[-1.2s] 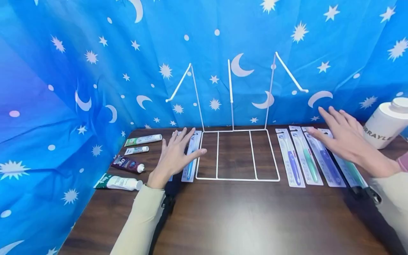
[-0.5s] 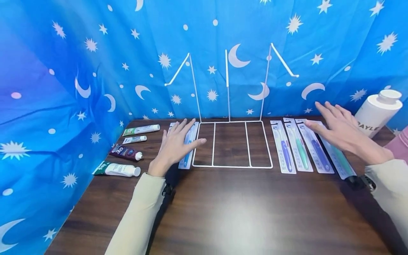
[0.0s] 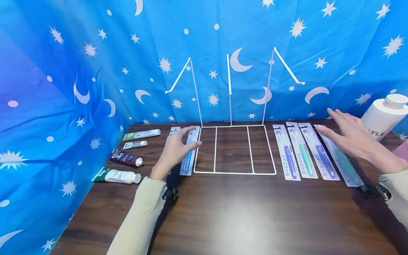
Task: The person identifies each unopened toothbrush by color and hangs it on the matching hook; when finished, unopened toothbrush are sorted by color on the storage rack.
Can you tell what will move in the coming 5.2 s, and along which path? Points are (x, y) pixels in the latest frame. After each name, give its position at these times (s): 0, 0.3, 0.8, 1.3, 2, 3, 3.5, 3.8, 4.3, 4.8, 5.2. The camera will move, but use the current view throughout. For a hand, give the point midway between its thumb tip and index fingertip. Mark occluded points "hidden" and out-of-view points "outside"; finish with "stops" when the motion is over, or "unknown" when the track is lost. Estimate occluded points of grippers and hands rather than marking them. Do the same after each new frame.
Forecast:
packaged green toothbrush: (342, 160) (342, 160) (342, 160) (342, 160) (337, 155) (332, 130) (328, 124) (323, 133) (307, 128) (295, 112) (288, 104)
left hand: (201, 134) (202, 140) (201, 142) (203, 146) stops
right hand: (327, 120) (329, 118) (331, 120) (328, 129) (330, 137) (333, 102) (333, 90) (324, 98) (309, 101) (299, 89) (295, 82)

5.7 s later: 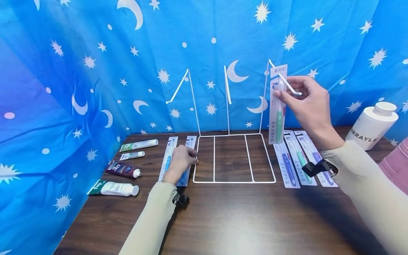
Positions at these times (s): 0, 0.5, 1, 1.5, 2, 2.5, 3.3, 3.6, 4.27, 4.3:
packaged green toothbrush: (278, 106) (273, 100) stops
packaged purple toothbrush: (314, 156) (314, 156) (314, 156) (314, 156) (314, 156) (318, 159) (321, 155) (321, 150) (307, 141) (303, 141)
right hand: (284, 86) (280, 85) (303, 93) (319, 111) (312, 127) (309, 136) (313, 136) (314, 129) (319, 114) (319, 112)

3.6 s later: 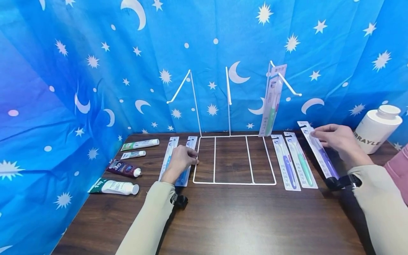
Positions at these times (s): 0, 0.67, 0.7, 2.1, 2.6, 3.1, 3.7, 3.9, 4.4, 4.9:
packaged purple toothbrush: (320, 152) (317, 142) (317, 141) (277, 144) (246, 146) (237, 138) (231, 115) (229, 112) (229, 106) (228, 106)
right hand: (316, 131) (321, 116) (321, 114) (282, 110) (247, 116) (238, 113) (235, 97) (234, 95) (235, 95) (263, 106)

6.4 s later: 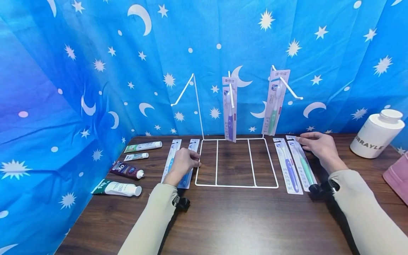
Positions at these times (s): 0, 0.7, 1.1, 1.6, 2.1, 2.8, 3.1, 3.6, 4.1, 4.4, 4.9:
packaged green toothbrush: (302, 163) (302, 162) (304, 161) (304, 159) (304, 153) (309, 127) (312, 130) (307, 142) (301, 141) (298, 141) (287, 125)
right hand: (302, 136) (301, 143) (303, 144) (304, 136) (304, 127) (319, 103) (326, 101) (314, 113) (309, 118) (305, 117) (296, 106)

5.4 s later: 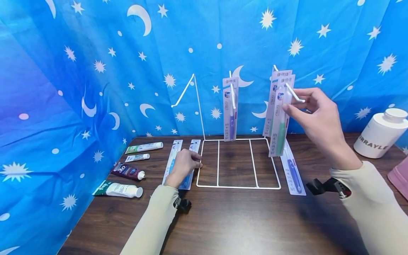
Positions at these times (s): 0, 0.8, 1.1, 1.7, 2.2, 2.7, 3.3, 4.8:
packaged purple toothbrush: (291, 168) (291, 168) (291, 168) (291, 168) (291, 168) (296, 168) (296, 164) (318, 122)
right hand: (292, 99) (293, 98) (300, 103) (293, 124) (289, 140) (289, 145) (296, 138) (334, 90)

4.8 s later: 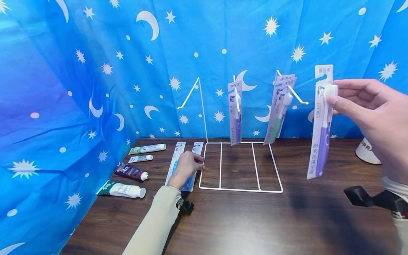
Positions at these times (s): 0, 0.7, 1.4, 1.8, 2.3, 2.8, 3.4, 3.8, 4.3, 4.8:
packaged purple toothbrush: (321, 123) (293, 138) (253, 148) (249, 147) (241, 132) (237, 120) (236, 118) stops
right hand: (336, 94) (303, 114) (255, 122) (250, 122) (245, 113) (243, 106) (243, 104) (245, 115) (258, 142) (272, 153)

